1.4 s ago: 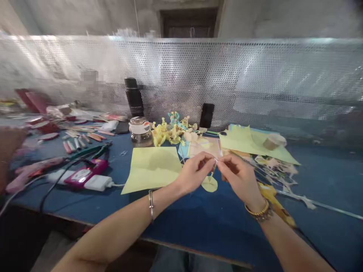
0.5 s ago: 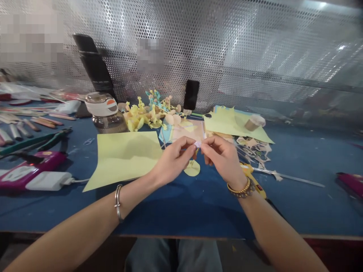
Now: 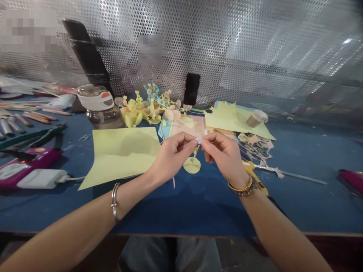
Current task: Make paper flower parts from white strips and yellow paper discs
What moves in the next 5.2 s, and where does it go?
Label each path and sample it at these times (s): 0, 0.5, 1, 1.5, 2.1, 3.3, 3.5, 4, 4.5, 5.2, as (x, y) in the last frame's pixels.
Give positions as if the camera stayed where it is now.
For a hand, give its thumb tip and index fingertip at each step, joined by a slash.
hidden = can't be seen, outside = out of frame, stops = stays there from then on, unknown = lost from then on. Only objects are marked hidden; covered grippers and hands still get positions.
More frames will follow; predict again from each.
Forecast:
left hand: (197, 142)/(196, 148) (198, 143)/(198, 151) (197, 142)/(197, 149) (201, 143)/(200, 142) (199, 142)/(197, 144) (198, 141)/(194, 150) (198, 142)/(194, 150) (196, 140)/(195, 147) (198, 141)/(197, 146) (194, 135)/(198, 138)

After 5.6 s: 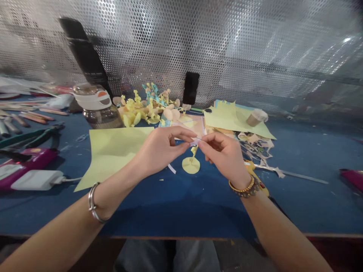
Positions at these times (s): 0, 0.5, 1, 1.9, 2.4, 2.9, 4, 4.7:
left hand: (191, 144)/(197, 139) (197, 141)/(195, 145) (199, 141)/(196, 144) (198, 143)/(197, 144) (199, 143)/(196, 145) (199, 142)/(197, 146) (197, 138)/(196, 143) (198, 141)/(196, 144)

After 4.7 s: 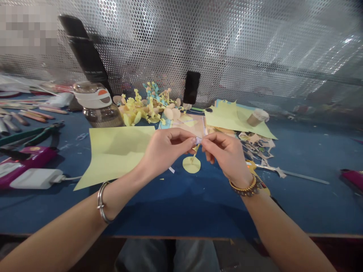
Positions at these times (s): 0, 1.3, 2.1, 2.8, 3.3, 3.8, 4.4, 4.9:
left hand: (199, 140)/(197, 143) (196, 143)/(198, 139) (199, 140)/(196, 144) (200, 141)/(197, 145) (200, 143)/(197, 146) (194, 132)/(197, 137) (198, 138)/(196, 145) (198, 140)/(195, 143)

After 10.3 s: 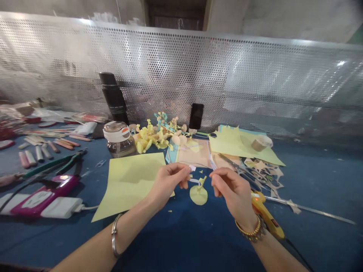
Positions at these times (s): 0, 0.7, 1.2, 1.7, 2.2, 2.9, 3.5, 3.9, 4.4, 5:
white paper strip: (192, 173) (188, 174) (180, 170) (173, 175) (174, 185) (189, 183) (195, 184) stops
yellow paper disc with stem: (199, 194) (199, 194) (199, 194) (199, 194) (198, 193) (200, 182) stops
left hand: (192, 168)/(190, 177) (190, 167)/(188, 178) (184, 162)/(175, 176) (173, 160)/(172, 166) (176, 163)/(175, 169) (191, 169)/(189, 177) (197, 179)/(197, 185) (197, 180)/(199, 184) (198, 181)/(197, 184) (198, 180)/(196, 185)
right hand: (213, 175)/(210, 180) (216, 176)/(212, 177) (215, 175)/(213, 167) (209, 185)/(206, 167) (203, 184)/(200, 173) (209, 175)/(209, 164) (200, 179)/(201, 184) stops

